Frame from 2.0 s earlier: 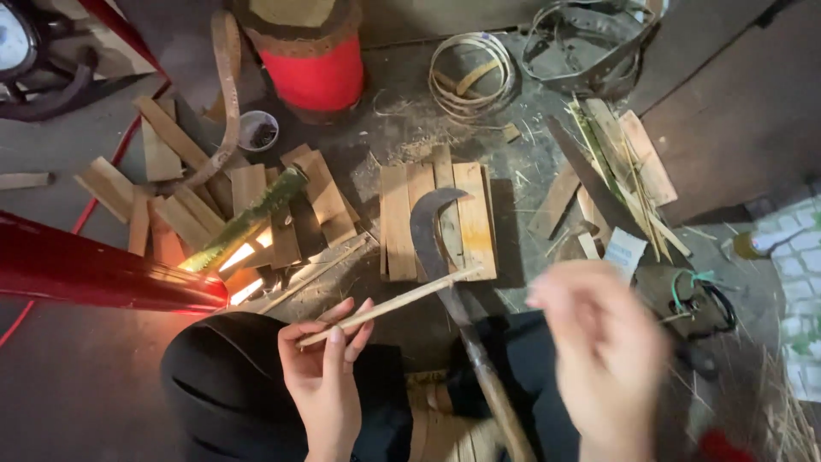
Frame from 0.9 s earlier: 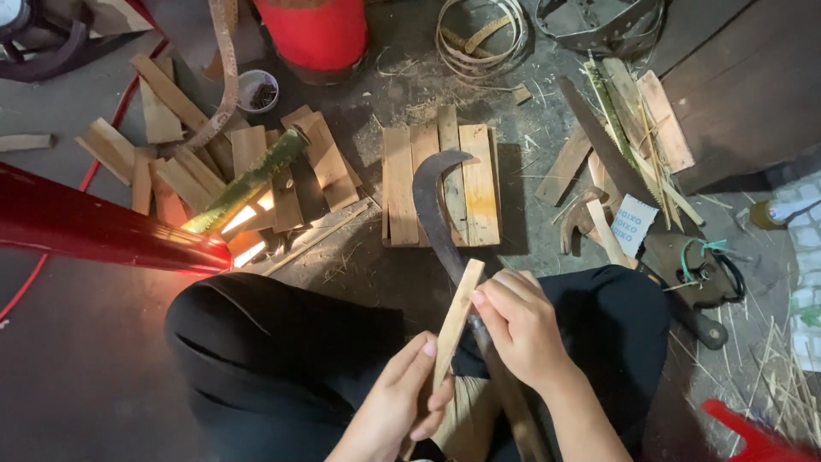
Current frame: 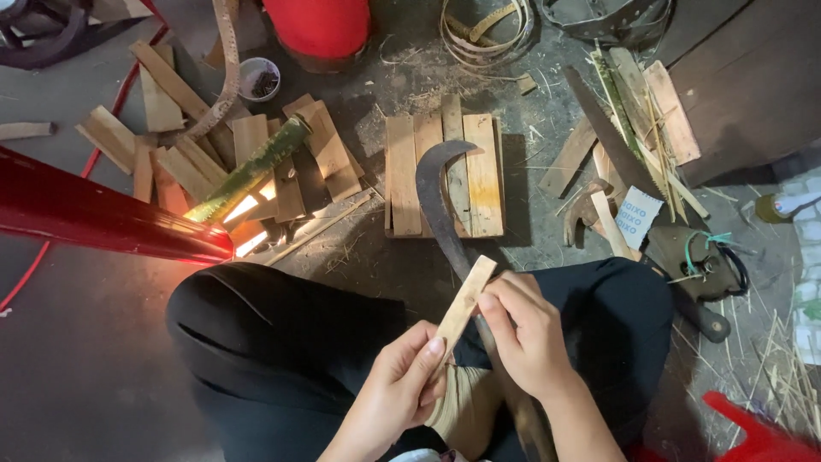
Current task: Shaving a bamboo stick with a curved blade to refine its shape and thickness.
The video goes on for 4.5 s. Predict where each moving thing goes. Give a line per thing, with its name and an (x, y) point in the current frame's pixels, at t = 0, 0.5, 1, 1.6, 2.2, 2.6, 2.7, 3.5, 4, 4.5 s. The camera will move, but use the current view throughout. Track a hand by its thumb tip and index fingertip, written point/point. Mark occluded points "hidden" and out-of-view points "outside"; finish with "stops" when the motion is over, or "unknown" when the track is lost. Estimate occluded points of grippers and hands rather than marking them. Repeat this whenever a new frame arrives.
flat bamboo stick: (449, 330) (397, 417) (211, 361) (383, 277) (381, 283) (377, 309) (385, 313) (373, 349) (371, 393) (389, 330)
curved billhook knife with wooden handle: (475, 302) (475, 302) (475, 302) (475, 302) (445, 271) (438, 275) (441, 293) (421, 336) (555, 256) (467, 335)
left hand: (437, 340)/(444, 362) (370, 436)/(380, 453) (193, 403)/(212, 407) (365, 275)/(398, 266) (371, 280)/(394, 264) (374, 288)/(402, 306) (385, 295)/(408, 303) (374, 329)/(385, 355) (366, 378)/(381, 405) (392, 322)/(410, 322)
right hand: (481, 300)/(474, 306) (455, 397)/(464, 406) (723, 394)/(715, 398) (681, 272)/(705, 248) (440, 282)/(467, 247) (474, 322)/(464, 301) (469, 353)/(465, 336) (439, 367)/(461, 348) (590, 238)/(569, 270) (486, 374)/(483, 350)

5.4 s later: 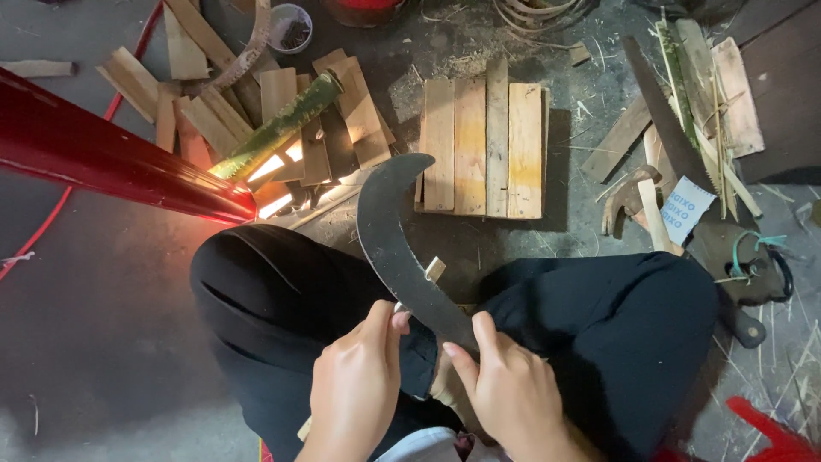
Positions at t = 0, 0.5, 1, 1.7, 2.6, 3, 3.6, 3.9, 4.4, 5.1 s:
flat bamboo stick: (391, 317) (390, 319) (400, 306) (471, 400) (431, 309) (496, 408) (449, 305) (444, 306) (430, 340) (437, 314)
curved billhook knife with wooden handle: (462, 334) (585, 304) (488, 345) (641, 304) (517, 342) (688, 290) (553, 348) (528, 346) (724, 319) (512, 356)
left hand: (398, 319)/(395, 329) (403, 319)/(406, 301) (406, 310)/(398, 313) (434, 385)/(432, 370) (433, 319)/(424, 313) (452, 385)/(451, 359) (456, 312)/(452, 326) (449, 312)/(449, 334) (430, 365)/(433, 369) (436, 316)/(447, 317)
right hand: (455, 348)/(481, 325) (578, 314)/(569, 317) (490, 364)/(503, 338) (642, 239)/(629, 255) (515, 359)/(539, 328) (695, 234)/(679, 247) (555, 369)/(569, 337) (525, 367)/(545, 338) (762, 250)/(707, 284) (510, 375)/(526, 344)

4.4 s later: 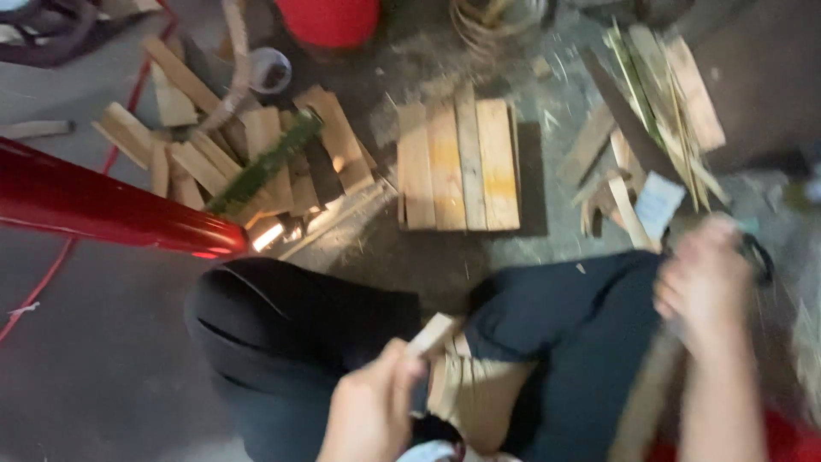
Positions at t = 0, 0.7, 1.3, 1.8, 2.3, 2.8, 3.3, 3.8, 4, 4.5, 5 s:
flat bamboo stick: (413, 350) (413, 324) (417, 326) (411, 320) (393, 315) (363, 246) (386, 255) (373, 271) (370, 279) (379, 300) (374, 278)
curved billhook knife with wooden handle: (686, 302) (491, 358) (493, 348) (584, 315) (493, 315) (484, 326) (457, 291) (457, 291) (482, 324) stops
left hand: (414, 375)/(418, 378) (412, 326)/(424, 326) (411, 328)/(417, 331) (424, 319)/(414, 330) (391, 289)/(401, 281) (342, 230)/(344, 221) (343, 242)/(379, 230) (358, 260)/(381, 265) (354, 260)/(374, 267) (376, 282)/(393, 286) (376, 272)/(386, 269)
right hand: (714, 233)/(672, 270) (494, 378)/(507, 346) (491, 354)/(526, 339) (587, 326)/(571, 338) (484, 316)/(501, 324) (482, 300)/(480, 291) (453, 315)/(443, 322) (461, 322)/(461, 310) (477, 301)/(488, 289) (478, 227)/(479, 225) (574, 264)/(588, 252)

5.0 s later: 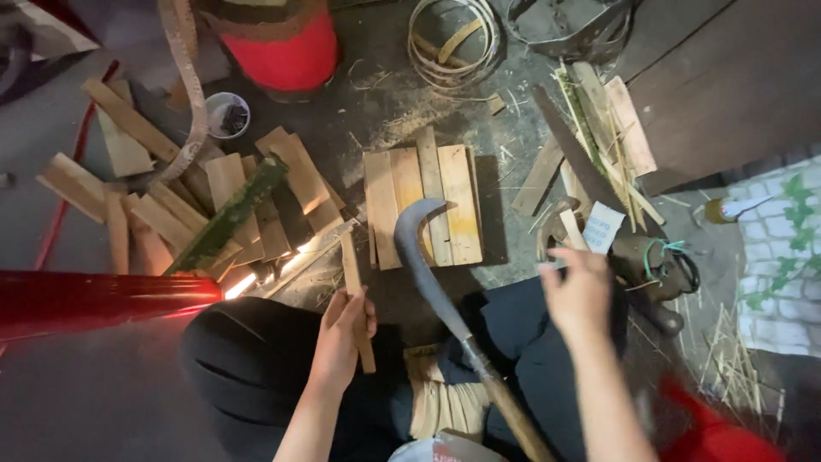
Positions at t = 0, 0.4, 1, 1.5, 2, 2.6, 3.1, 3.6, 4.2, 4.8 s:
flat bamboo stick: (357, 300) (373, 294) (370, 298) (371, 294) (384, 283) (385, 291) (375, 307) (396, 353) (396, 365) (402, 346)
curved billhook knife with wooden handle: (466, 339) (446, 315) (450, 340) (450, 340) (450, 340) (450, 330) (484, 339) (460, 386) (459, 361) (549, 333)
left hand: (359, 295)/(368, 290) (374, 285)/(384, 278) (378, 284)/(381, 278) (378, 283)/(387, 273) (387, 271)/(397, 260) (394, 285)/(401, 267) (372, 313)/(392, 315) (395, 368)/(404, 349) (384, 401)/(398, 370) (412, 364)/(404, 310)
right hand: (544, 270)/(555, 257) (431, 303)/(434, 301) (414, 236)/(422, 233) (591, 259)/(616, 252) (509, 296)/(519, 279) (434, 324)/(446, 300) (465, 335)/(475, 313) (440, 397)/(460, 357) (455, 355)/(481, 337) (552, 331)/(534, 329)

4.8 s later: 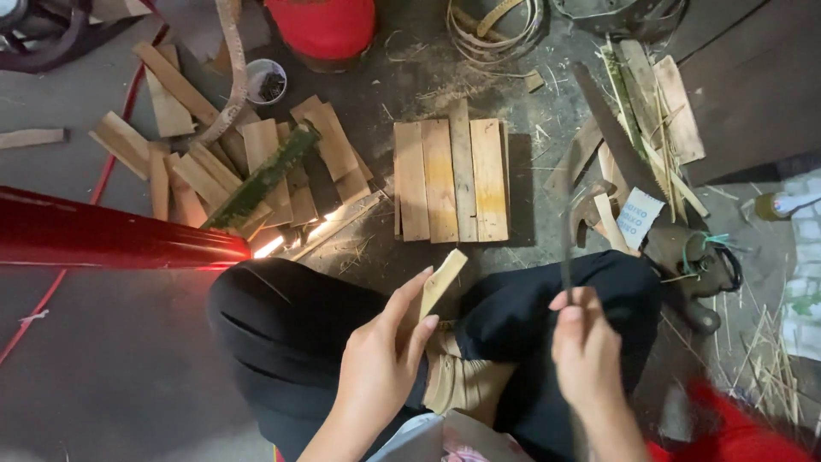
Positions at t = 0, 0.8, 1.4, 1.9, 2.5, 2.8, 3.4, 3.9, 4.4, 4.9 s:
flat bamboo stick: (421, 308) (408, 319) (427, 304) (408, 296) (415, 293) (413, 289) (410, 288) (405, 294) (403, 299) (399, 290)
curved billhook knife with wooden handle: (570, 308) (463, 332) (499, 293) (702, 262) (474, 314) (478, 288) (581, 284) (471, 325) (490, 282) (509, 289)
left hand: (430, 325)/(425, 273) (406, 330)/(403, 321) (421, 321)/(413, 275) (408, 324)/(405, 278) (416, 310)/(415, 276) (414, 308)/(401, 271) (414, 310)/(410, 261) (408, 306)/(403, 268) (407, 319)/(405, 276) (401, 298)/(407, 265)
right hand: (572, 308)/(554, 307) (444, 334)/(477, 305) (464, 299)/(509, 271) (700, 200)/(676, 241) (457, 316)/(487, 287) (454, 291)/(493, 262) (588, 272)/(560, 304) (452, 331)/(472, 313) (489, 273)/(502, 273) (499, 290)/(511, 290)

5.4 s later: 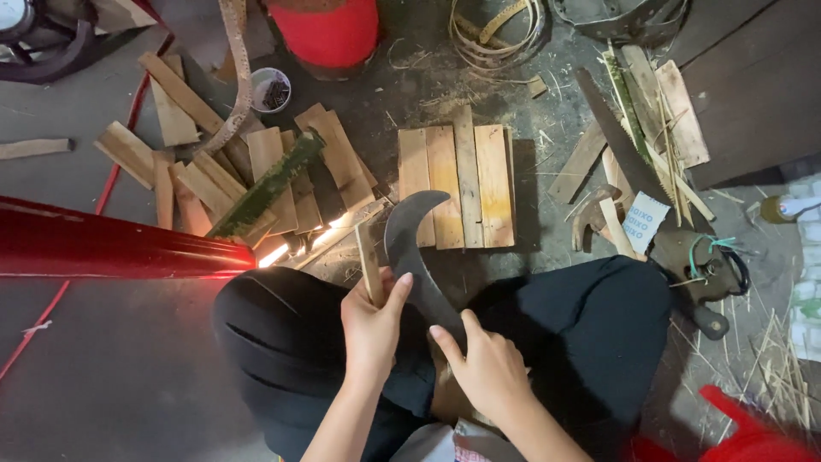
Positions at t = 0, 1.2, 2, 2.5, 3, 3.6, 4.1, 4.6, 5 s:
flat bamboo stick: (372, 276) (381, 285) (389, 305) (400, 318) (372, 326) (370, 306) (370, 300) (381, 309) (371, 306)
curved billhook knife with wooden handle: (452, 331) (461, 342) (465, 337) (470, 311) (570, 304) (467, 297) (461, 310) stops
left hand: (406, 281)/(397, 279) (413, 297)/(405, 292) (401, 323)/(401, 296) (405, 327)/(398, 338) (390, 317)/(383, 295) (373, 279)/(399, 262) (362, 265)/(395, 249) (376, 277)/(409, 265) (365, 284)/(394, 267)
right hand: (439, 332)/(469, 327) (445, 362)/(472, 310) (458, 347)/(473, 306) (454, 313)/(484, 282) (573, 285)/(556, 316) (457, 294)/(480, 297) unknown

